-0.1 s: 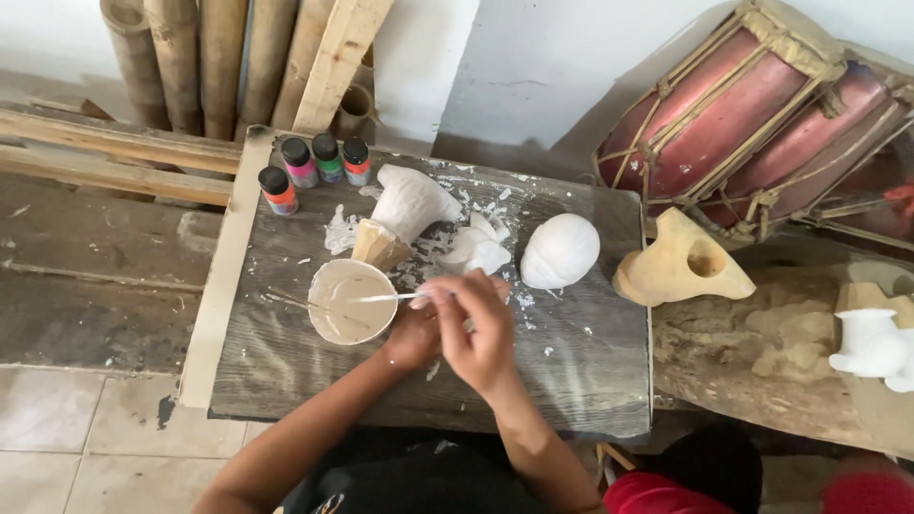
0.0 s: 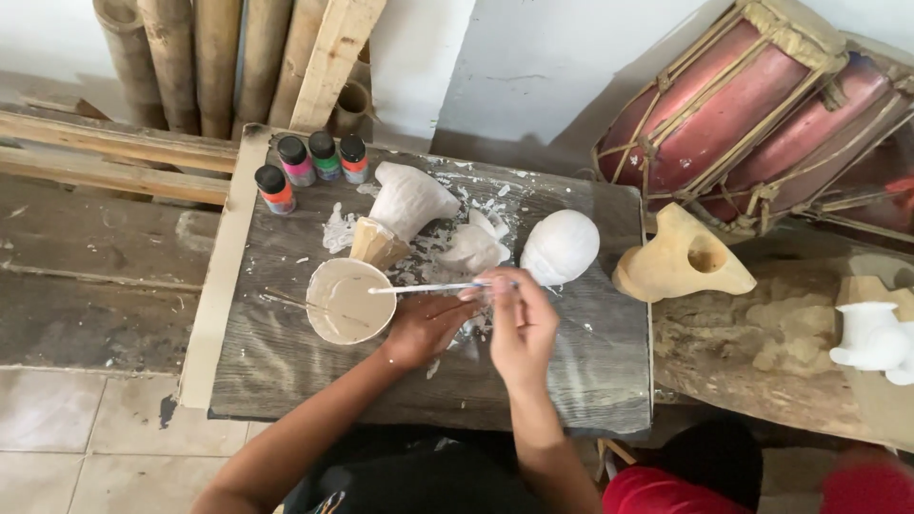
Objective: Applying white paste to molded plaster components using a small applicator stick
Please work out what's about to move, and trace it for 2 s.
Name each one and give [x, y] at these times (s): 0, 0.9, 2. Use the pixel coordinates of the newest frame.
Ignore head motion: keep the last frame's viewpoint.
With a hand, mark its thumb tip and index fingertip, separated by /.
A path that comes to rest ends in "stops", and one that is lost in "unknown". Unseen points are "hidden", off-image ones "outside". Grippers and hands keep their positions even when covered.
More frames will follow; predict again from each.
thin white applicator stick: [427, 288] [525, 283] [512, 295]
right hand: [493, 281]/[474, 278] [567, 293]/[552, 288] [547, 306]/[531, 304]

